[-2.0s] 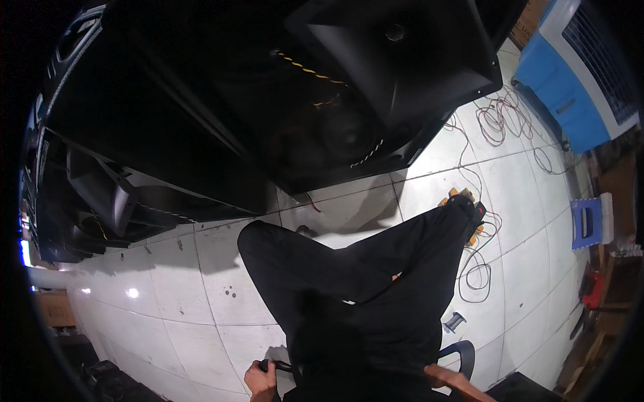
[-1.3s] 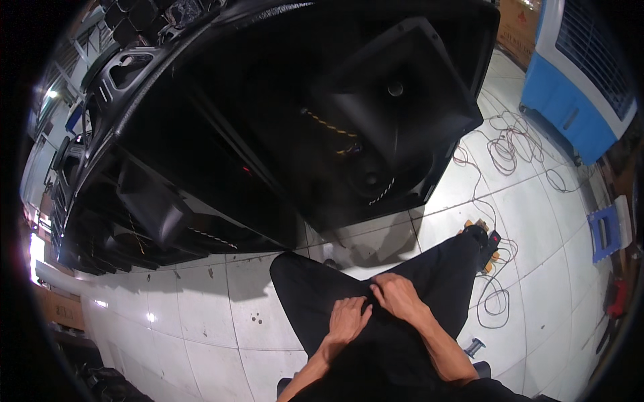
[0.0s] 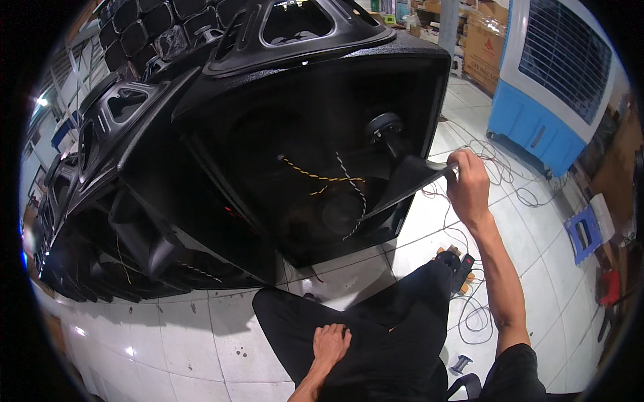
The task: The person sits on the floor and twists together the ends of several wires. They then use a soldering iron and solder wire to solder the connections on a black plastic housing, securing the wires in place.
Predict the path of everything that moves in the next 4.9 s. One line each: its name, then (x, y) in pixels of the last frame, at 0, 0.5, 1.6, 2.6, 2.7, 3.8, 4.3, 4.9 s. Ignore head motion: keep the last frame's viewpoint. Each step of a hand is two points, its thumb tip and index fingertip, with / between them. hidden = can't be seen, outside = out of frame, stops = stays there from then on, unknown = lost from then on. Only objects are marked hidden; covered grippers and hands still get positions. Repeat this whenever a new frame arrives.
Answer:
black horn tweeter: (406, 171) (420, 179) (403, 188) stops
white and black twisted wire: (359, 193) (359, 193) (359, 193) (343, 223) (343, 226) (354, 235) (345, 235) (338, 237)
left hand: (349, 332)/(343, 329) (348, 333)/(343, 329) (347, 333)/(342, 330) (325, 319)/(328, 317) (318, 314)/(322, 312) (372, 285)/(380, 290) (347, 279)/(358, 283) (346, 280)/(353, 284)
right hand: (449, 170)/(452, 160) (444, 177)/(445, 169) (435, 244)/(446, 233) (338, 270)/(329, 276) (342, 277)/(332, 284) (375, 311)/(369, 318) (379, 313)/(372, 319) (355, 315)/(358, 324)

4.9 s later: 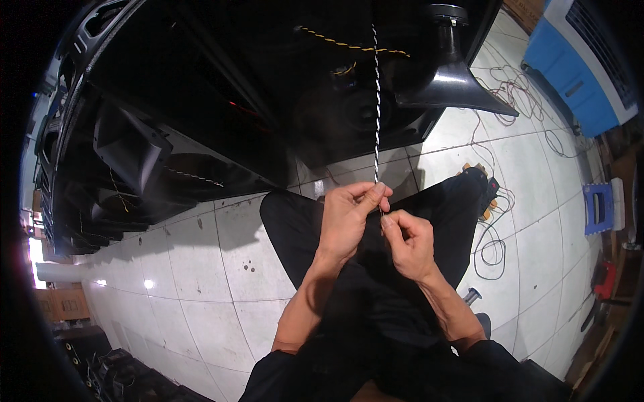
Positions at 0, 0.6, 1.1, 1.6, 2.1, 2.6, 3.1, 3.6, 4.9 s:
white and black twisted wire: (378, 116) (381, 108) (394, 111) (386, 106) (377, 104) (386, 107) (394, 108) (400, 118) (389, 121)
left hand: (374, 180)/(382, 186) (369, 170)/(378, 171) (377, 175)/(380, 173) (377, 174)/(375, 171) (380, 176)/(382, 174) (379, 177)/(383, 172) (380, 172)/(394, 177) (396, 175)/(399, 165) (392, 172)/(394, 158)
right hand: (382, 226)/(383, 237) (385, 195)/(388, 192) (378, 208)/(367, 213) (397, 197)/(399, 193) (407, 196)/(410, 191) (408, 202)/(411, 199) (406, 204)/(409, 201) (394, 218)/(397, 215) (393, 225)/(396, 221)

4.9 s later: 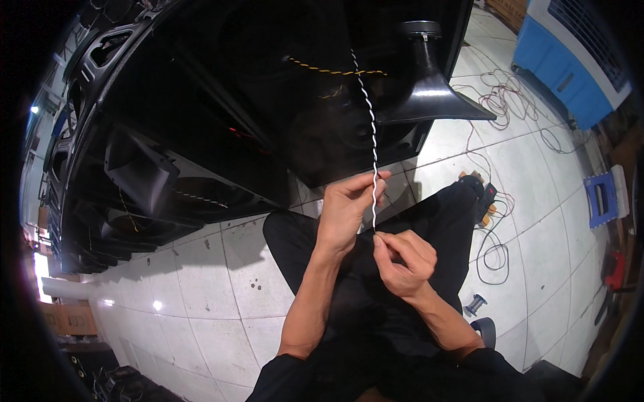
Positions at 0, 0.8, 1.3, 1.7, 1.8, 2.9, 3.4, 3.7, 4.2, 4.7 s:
white and black twisted wire: (374, 139) (367, 134) (375, 137) (363, 132) (368, 130) (368, 126) (377, 127) (376, 126) (371, 98) (371, 98)
yellow and black twisted wire: (335, 72) (335, 72) (335, 72) (335, 72) (335, 72) (335, 72) (335, 72) (335, 72) (318, 91) (310, 94)
left hand: (378, 186)/(382, 172) (354, 171)/(352, 164) (380, 188)/(384, 183) (375, 182)/(376, 175) (371, 181)/(373, 177) (365, 177)/(359, 177) (369, 173)/(365, 177) (342, 120)/(338, 106) (326, 110)/(332, 101) (310, 114)/(313, 105)
right hand: (382, 235)/(385, 232) (417, 220)/(418, 219) (403, 229)/(404, 228) (404, 221)/(406, 220) (411, 218)/(413, 218) (385, 215)/(389, 200) (385, 213)/(387, 209) (390, 214)/(390, 211) (374, 185)/(383, 172) (328, 135)/(332, 141)

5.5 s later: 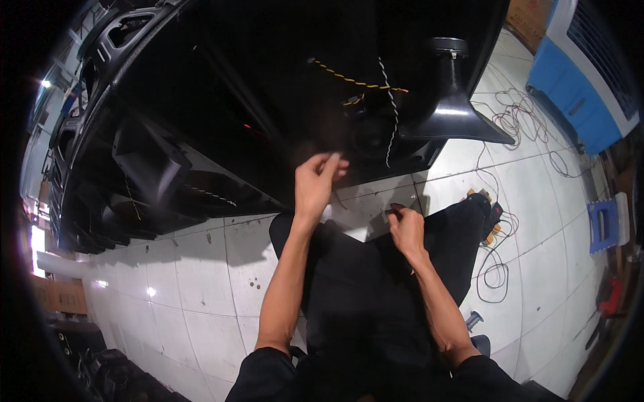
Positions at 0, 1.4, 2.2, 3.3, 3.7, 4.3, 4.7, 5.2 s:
red and black twisted wire: (337, 197) (342, 137) (364, 173) (348, 194) (349, 186) (353, 180) (340, 189) (336, 184)
left hand: (334, 156)/(339, 158) (330, 233)/(323, 227) (381, 218)/(388, 220) (358, 204)/(374, 204) (359, 209)/(378, 210) (365, 222)/(367, 227) (361, 209)/(366, 211) (358, 214)/(361, 215)
right hand: (391, 214)/(395, 208) (344, 159)/(345, 160) (381, 241)/(376, 248) (404, 229)/(407, 218) (375, 232)/(365, 241) (375, 234)/(370, 234) (368, 235)/(370, 231) (377, 234)/(374, 228)

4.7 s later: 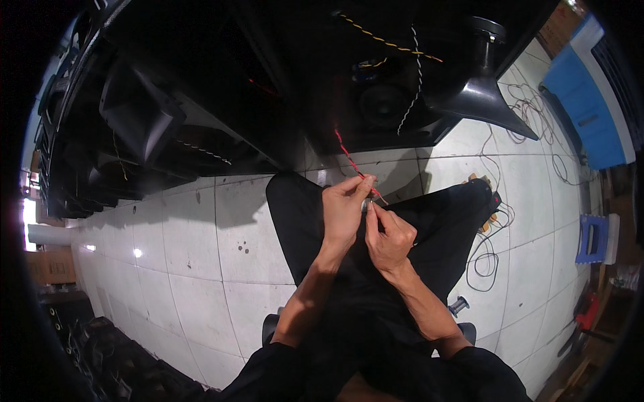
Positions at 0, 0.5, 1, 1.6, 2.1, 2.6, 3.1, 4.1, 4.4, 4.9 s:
yellow and black twisted wire: (388, 43) (388, 43) (388, 43) (389, 45) (366, 54) (348, 56) (347, 56) (345, 61) (345, 58) (348, 58)
red and black twisted wire: (347, 155) (342, 149) (357, 143) hidden hidden (339, 168) stops
left hand: (368, 178)/(372, 181) (363, 183)/(366, 184) (352, 185)/(350, 181) (406, 63)/(410, 69) (372, 67)/(386, 76) (353, 84)/(361, 97) (354, 91)/(358, 102) (348, 106)/(350, 103) (349, 103)/(350, 98) (352, 101)/(350, 93)
right hand: (372, 207)/(375, 203) (381, 207)/(378, 200) (391, 204)/(392, 201) (422, 211)/(421, 207) (406, 122)/(402, 118) (356, 99)/(350, 106) (354, 102)/(348, 109) (353, 113)/(356, 112) (360, 109)/(363, 108) (364, 110)/(369, 108)

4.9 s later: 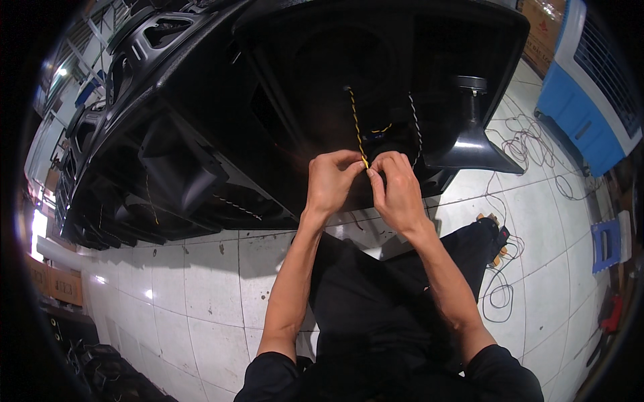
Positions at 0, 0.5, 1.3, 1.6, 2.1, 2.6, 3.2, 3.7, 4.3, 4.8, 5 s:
white and black twisted wire: (420, 136) (420, 136) (420, 136) (420, 136) (420, 136) (420, 136) (420, 136) (420, 136) (411, 137) (425, 134) (434, 131)
yellow and black twisted wire: (357, 128) (363, 128) (361, 127) (359, 127) (383, 118) (382, 121) (375, 127) (381, 119) stops
left hand: (363, 164)/(361, 157) (372, 159)/(373, 156) (356, 161)/(358, 155) (357, 161)/(357, 152) (373, 175)/(372, 161) (404, 136)/(405, 135) (386, 151)/(389, 149) (387, 184)/(378, 172) (385, 192)/(377, 186) (400, 183)/(394, 171) (398, 176)/(397, 166)
right hand: (373, 172)/(378, 170) (379, 181)/(386, 173) (385, 169)/(378, 174) (384, 170)/(375, 173) (416, 229)/(409, 230) (433, 183)/(436, 169) (459, 195)/(461, 194) (463, 255)/(471, 246) (450, 242)/(454, 231) (414, 245)/(424, 226) (447, 239)/(450, 225)

